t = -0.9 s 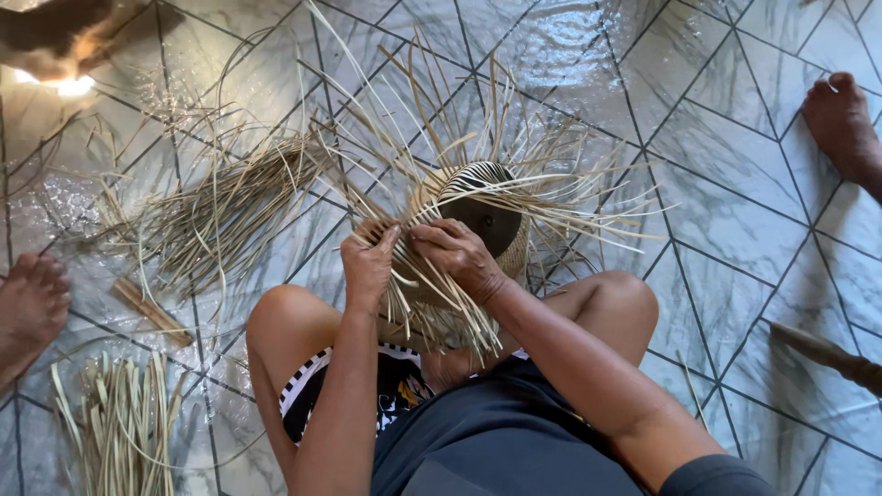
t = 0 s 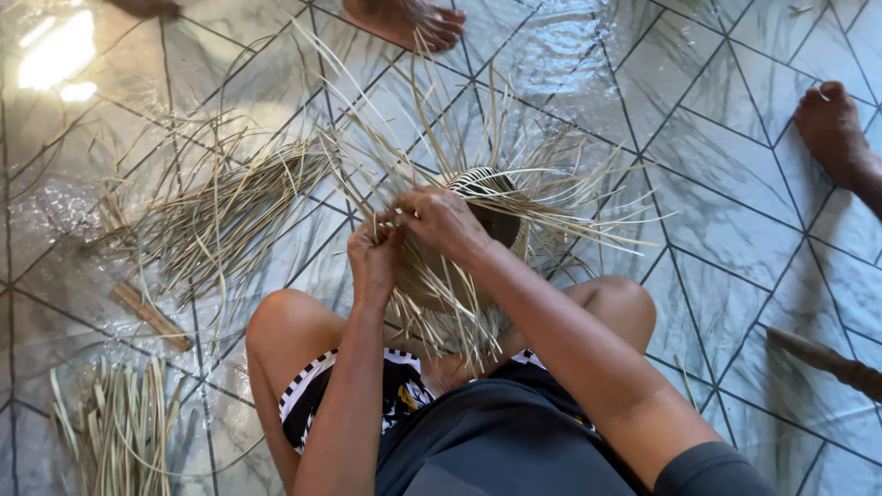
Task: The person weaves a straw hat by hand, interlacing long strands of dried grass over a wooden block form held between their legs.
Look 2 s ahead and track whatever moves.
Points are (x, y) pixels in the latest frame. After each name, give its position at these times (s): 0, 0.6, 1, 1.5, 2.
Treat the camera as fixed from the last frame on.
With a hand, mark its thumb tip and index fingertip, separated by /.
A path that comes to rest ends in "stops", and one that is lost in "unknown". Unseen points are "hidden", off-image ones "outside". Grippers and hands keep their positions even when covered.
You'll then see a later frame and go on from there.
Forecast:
right hand: (399, 218)/(406, 213) (424, 244)/(418, 240) (394, 208)/(393, 207) (411, 222)/(409, 220) (425, 234)/(420, 232)

